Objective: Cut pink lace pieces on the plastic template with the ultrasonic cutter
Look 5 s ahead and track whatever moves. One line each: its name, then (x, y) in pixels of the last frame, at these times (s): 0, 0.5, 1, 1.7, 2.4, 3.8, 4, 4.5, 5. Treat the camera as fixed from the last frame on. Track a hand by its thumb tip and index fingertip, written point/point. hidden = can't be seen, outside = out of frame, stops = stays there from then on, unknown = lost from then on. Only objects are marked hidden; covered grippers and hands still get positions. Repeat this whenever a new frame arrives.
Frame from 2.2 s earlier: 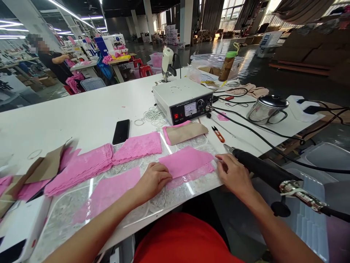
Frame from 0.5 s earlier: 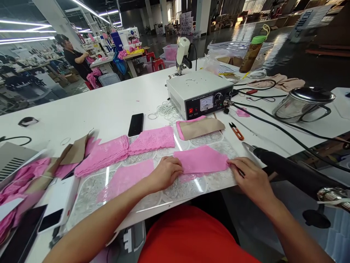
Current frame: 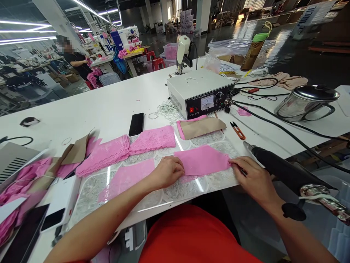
plain pink fabric piece: (201, 161) (203, 159) (202, 159) (201, 157) (199, 155) (136, 181) stops
left hand: (181, 172)/(184, 178) (183, 172)/(184, 178) (181, 171)/(184, 178) (179, 160)/(180, 165) (183, 163)/(184, 168) (129, 180)/(134, 179) (125, 185)/(131, 180) (117, 189)/(121, 179) (112, 200)/(121, 193)
right hand: (233, 164)/(228, 162) (203, 178)/(195, 178) (189, 177)/(189, 182) (189, 181)/(186, 183) (209, 154)/(208, 161) (158, 163)/(158, 166) (155, 162)/(154, 165) (153, 179)/(149, 182) (153, 179)/(148, 179)

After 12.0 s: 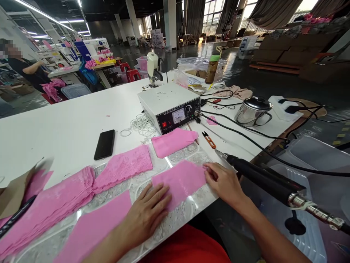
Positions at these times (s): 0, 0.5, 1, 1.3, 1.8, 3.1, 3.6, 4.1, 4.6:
black handheld ultrasonic cutter: (264, 180) (264, 180) (264, 180) (264, 180) (264, 180) (264, 180) (264, 180) (284, 178) (310, 174)
plain pink fabric piece: (179, 181) (180, 181) (183, 181) (185, 180) (185, 180) (190, 178) stops
left hand: (165, 210)/(173, 196) (165, 209)/(174, 196) (169, 206)/(179, 191) (169, 206)/(179, 189) (169, 205)/(180, 189) (177, 199)/(188, 184) (177, 198)/(188, 183) (189, 193)/(199, 181) (189, 194)/(199, 181)
right hand: (208, 171)/(203, 167) (208, 172)/(205, 170) (214, 172)/(212, 174) (217, 170)/(215, 171) (221, 171)/(216, 171) unknown

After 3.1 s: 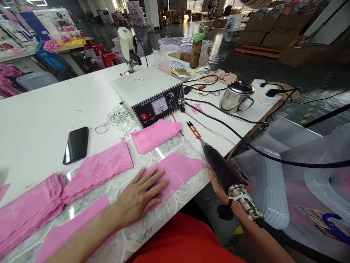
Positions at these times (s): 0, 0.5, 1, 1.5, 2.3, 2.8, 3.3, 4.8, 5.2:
black handheld ultrasonic cutter: (223, 170) (223, 170) (246, 168) (285, 165) (277, 165) (244, 182) (209, 199) (179, 231) (182, 230)
left hand: (159, 197)/(170, 181) (160, 196)/(170, 180) (172, 190)/(182, 175) (172, 190)/(182, 175) (172, 190)/(183, 175) (165, 191)/(175, 178) (133, 218)/(151, 205) (145, 216)/(160, 205) (144, 215)/(159, 204)

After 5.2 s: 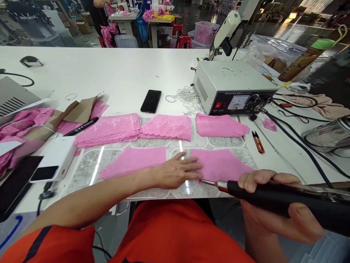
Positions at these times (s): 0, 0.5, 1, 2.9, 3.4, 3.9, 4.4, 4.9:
black handheld ultrasonic cutter: (293, 201) (286, 199) (299, 202) (240, 187) (219, 184) (214, 183) (210, 181) (208, 178)
left hand: (187, 176)/(201, 177) (188, 176)/(201, 177) (186, 175)/(201, 175) (145, 184)/(159, 177) (141, 183)/(156, 176) (141, 181)/(154, 175) (141, 182)/(154, 176) (136, 182)/(150, 174)
right hand: (299, 208)/(279, 181) (286, 203)/(270, 181) (303, 201)/(291, 182) (246, 192)/(232, 171) (215, 188)/(207, 170) (212, 186)/(204, 169) (208, 183)/(201, 167) (211, 181)/(204, 167)

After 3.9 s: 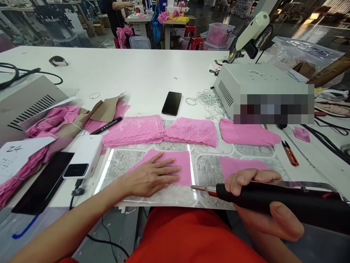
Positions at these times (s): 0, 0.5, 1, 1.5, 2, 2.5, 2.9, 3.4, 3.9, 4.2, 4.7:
black handheld ultrasonic cutter: (282, 201) (276, 198) (268, 194) (210, 160) (156, 183) (146, 180) (143, 179) (145, 178) (229, 149) (249, 171) (258, 178)
left hand: (168, 185)/(180, 180) (168, 186)/(181, 181) (165, 185)/(178, 178) (116, 179)/(138, 172) (115, 184)/(135, 176) (116, 185)/(135, 175) (115, 185)/(134, 176) (114, 186)/(134, 176) (118, 180)/(129, 170) (128, 183)/(139, 175) (130, 188)/(143, 179)
right hand: (279, 204)/(262, 182) (273, 200)/(259, 180) (274, 198)/(259, 180) (206, 149)/(203, 144) (141, 178)/(143, 166) (133, 178)/(136, 166) (132, 177)/(133, 166) (132, 176)/(134, 170) (211, 147)/(208, 137) (230, 171)/(223, 160) (238, 176)/(231, 164)

